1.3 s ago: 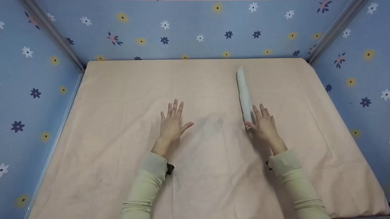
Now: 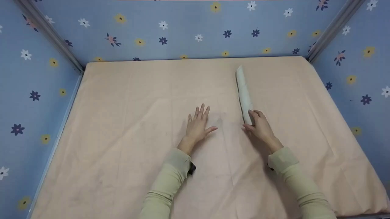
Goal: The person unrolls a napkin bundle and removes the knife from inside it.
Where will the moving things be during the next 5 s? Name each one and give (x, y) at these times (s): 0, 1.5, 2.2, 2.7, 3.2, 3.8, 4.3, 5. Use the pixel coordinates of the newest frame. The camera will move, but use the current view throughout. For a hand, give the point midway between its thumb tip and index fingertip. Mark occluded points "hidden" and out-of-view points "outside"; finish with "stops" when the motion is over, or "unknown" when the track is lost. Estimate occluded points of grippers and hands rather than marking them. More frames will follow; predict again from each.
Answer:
right hand: (243, 115) (246, 113) (249, 112) (250, 113) (251, 116) (254, 113) (257, 112) (261, 115)

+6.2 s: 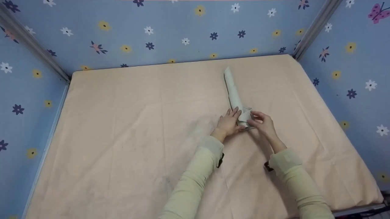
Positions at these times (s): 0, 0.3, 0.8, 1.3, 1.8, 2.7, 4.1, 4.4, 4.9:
right hand: (245, 113) (242, 114) (242, 115) (242, 115) (244, 113) (257, 110) (266, 108) (258, 111) (251, 114)

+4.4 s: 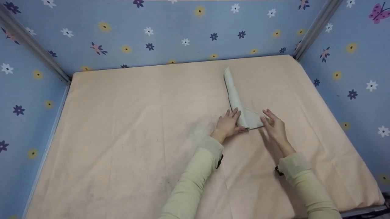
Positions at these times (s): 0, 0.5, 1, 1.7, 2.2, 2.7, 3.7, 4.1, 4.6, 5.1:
right hand: (258, 112) (251, 114) (249, 117) unknown

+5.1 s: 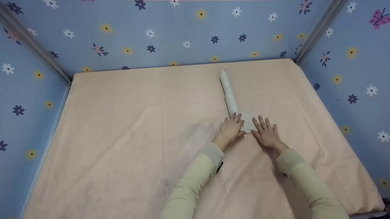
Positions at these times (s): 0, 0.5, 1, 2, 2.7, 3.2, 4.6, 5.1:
left hand: (240, 124) (237, 124) (233, 125) (230, 126) (235, 119) (237, 117) (233, 120) (231, 120)

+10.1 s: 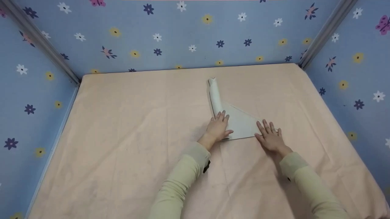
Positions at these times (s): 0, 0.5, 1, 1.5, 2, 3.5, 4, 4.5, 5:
left hand: (226, 120) (229, 119) (227, 121) (225, 122) (222, 122) (216, 122) (213, 122) (212, 122) (210, 122)

